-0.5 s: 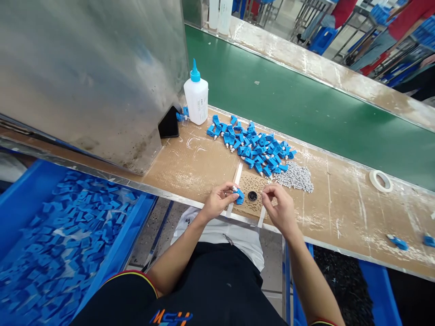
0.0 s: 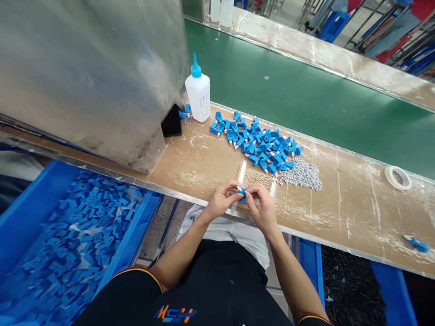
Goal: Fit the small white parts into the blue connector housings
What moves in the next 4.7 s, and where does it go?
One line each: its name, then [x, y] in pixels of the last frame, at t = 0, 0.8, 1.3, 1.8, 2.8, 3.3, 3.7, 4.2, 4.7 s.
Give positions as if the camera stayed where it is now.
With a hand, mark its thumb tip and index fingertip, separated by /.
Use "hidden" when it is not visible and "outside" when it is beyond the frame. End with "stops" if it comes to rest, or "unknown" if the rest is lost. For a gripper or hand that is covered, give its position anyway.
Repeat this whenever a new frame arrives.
blue connector housing: [243, 194] [247, 206] [246, 227] [387, 228] stops
left hand: [244, 196]/[243, 191] [252, 212]/[252, 201] [254, 235]/[256, 223] [252, 160]/[253, 158] [245, 195]/[239, 193] [245, 197]/[241, 195] stops
right hand: [247, 193]/[246, 196] [247, 212]/[248, 208] [247, 234]/[247, 236] [387, 222]/[387, 224] [295, 186]/[293, 190] [302, 188]/[299, 190] [290, 194]/[291, 198] [275, 196]/[274, 199] [276, 196]/[276, 199]

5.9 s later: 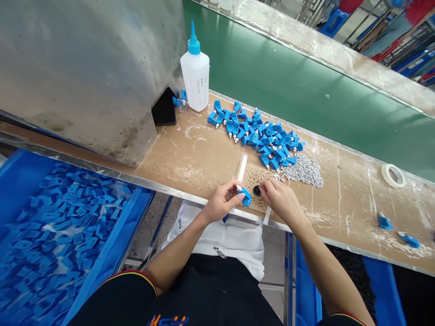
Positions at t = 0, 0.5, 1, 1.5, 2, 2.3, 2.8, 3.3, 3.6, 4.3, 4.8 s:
blue connector housing: [245, 197] [246, 197] [247, 197] [245, 197] [246, 199] [248, 200] [262, 196] [375, 218] stops
blue connector housing: hidden hidden hidden hidden hidden hidden hidden hidden [262, 160] [241, 184] [236, 188]
left hand: [246, 195]/[244, 192] [245, 195]/[244, 193] [247, 197]/[247, 194] [249, 198]/[246, 195] [249, 200]/[249, 198] [252, 204]/[253, 195] [273, 201]/[270, 193] [263, 160]/[265, 162] [262, 163]/[264, 164] [247, 188]/[239, 181] [246, 191]/[240, 183]
right hand: [261, 187]/[261, 191] [265, 185]/[265, 190] [255, 194]/[254, 198] [250, 194]/[249, 198] [252, 199]/[249, 203] [251, 205]/[251, 202] [265, 203]/[263, 204] [374, 213]/[370, 215] [328, 196]/[326, 194] [314, 188]/[311, 191] [313, 191]/[315, 195]

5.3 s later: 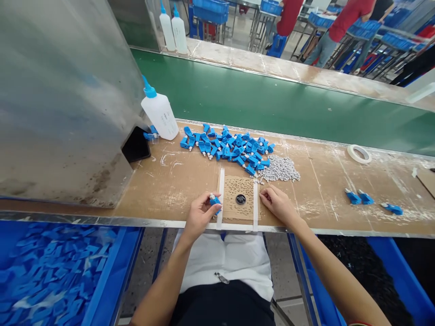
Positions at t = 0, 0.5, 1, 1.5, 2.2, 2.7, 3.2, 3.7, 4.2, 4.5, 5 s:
blue connector housing: [215, 202] [215, 200] [216, 201] [216, 200] [216, 201] [219, 203] [221, 207] [219, 208] [220, 209] [224, 209] [237, 209]
left hand: [222, 203]/[220, 197] [217, 198]/[219, 192] [217, 198]/[220, 192] [218, 198]/[220, 192] [217, 199]/[221, 193] [219, 202]/[222, 195] [221, 206]/[224, 199] [220, 209]/[217, 204] [221, 210]/[220, 209] [226, 210]/[227, 204] [246, 209]/[241, 200]
right hand: [261, 195]/[261, 199] [260, 195]/[260, 199] [261, 196]/[260, 199] [251, 197]/[252, 201] [243, 194]/[243, 198] [252, 196]/[252, 199] [244, 197]/[246, 201] [221, 205]/[221, 209] [221, 207]/[222, 212] [226, 210]/[226, 207] [239, 213]/[240, 214]

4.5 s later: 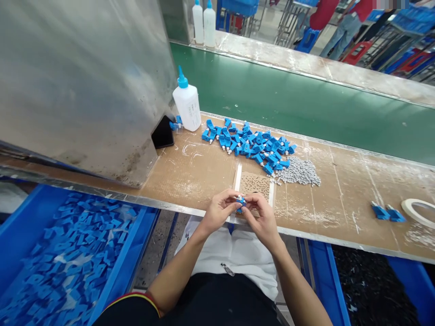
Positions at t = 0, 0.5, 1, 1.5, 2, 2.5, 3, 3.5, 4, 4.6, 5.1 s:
blue connector housing: [240, 204] [253, 206] [375, 215] [381, 220] [381, 220] [381, 220] [381, 220] [381, 220] [381, 220] hidden hidden
blue connector housing: hidden hidden hidden hidden [230, 190] [217, 185] [218, 178] [239, 193] [233, 198] stops
left hand: [244, 205]/[244, 199] [264, 207]/[257, 198] [256, 185]/[259, 185] [263, 170]/[268, 170] [232, 182]/[224, 191] [218, 184]/[218, 179] [222, 179]/[224, 176] [240, 193]/[238, 192] [236, 196]/[230, 195] stops
right hand: [243, 205]/[243, 202] [256, 209]/[257, 211] [375, 209]/[377, 214] [303, 201]/[301, 201] [284, 182]/[281, 184] [288, 186]/[283, 188] [281, 193]/[282, 197] [276, 195]/[276, 200] [277, 196]/[277, 201] [258, 192]/[259, 197] [258, 191]/[259, 196]

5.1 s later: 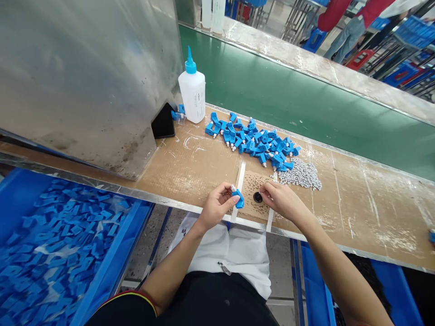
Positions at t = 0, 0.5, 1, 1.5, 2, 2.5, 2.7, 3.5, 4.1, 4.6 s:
blue connector housing: [238, 198] [238, 199] [238, 200] [239, 199] [242, 202] [241, 202] [240, 201] [259, 206] [380, 218] [388, 213]
left hand: [241, 197]/[236, 194] [241, 197]/[235, 195] [242, 198]/[237, 195] [242, 198]/[237, 195] [244, 203]/[241, 197] [244, 202]/[242, 198] [244, 202]/[242, 202] [275, 212]/[269, 202] [261, 158]/[268, 160] [258, 172]/[256, 172]
right hand: [261, 192]/[262, 196] [265, 192]/[265, 197] [269, 198]/[269, 202] [271, 195]/[270, 200] [248, 199]/[247, 204] [247, 198]/[246, 204] [245, 200]/[245, 205] [268, 213]/[267, 212] [384, 212]/[386, 217] [313, 187]/[313, 192]

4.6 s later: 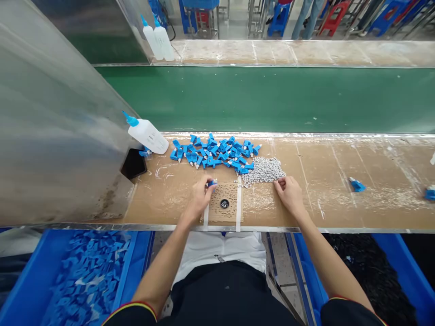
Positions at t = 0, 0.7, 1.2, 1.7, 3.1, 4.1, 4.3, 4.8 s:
blue connector housing: [211, 183] [200, 206] [198, 206] stops
left hand: [215, 184]/[214, 184] [200, 203]/[198, 201] [198, 204]/[199, 202] [198, 204]/[200, 201] [199, 204]/[200, 202] [198, 209]/[200, 205] stops
right hand: [274, 181]/[276, 185] [276, 182]/[276, 186] [250, 201]/[251, 204] [241, 201]/[243, 205] [227, 203]/[227, 207] [221, 201]/[223, 205] [221, 196]/[224, 200] [226, 194]/[228, 197]

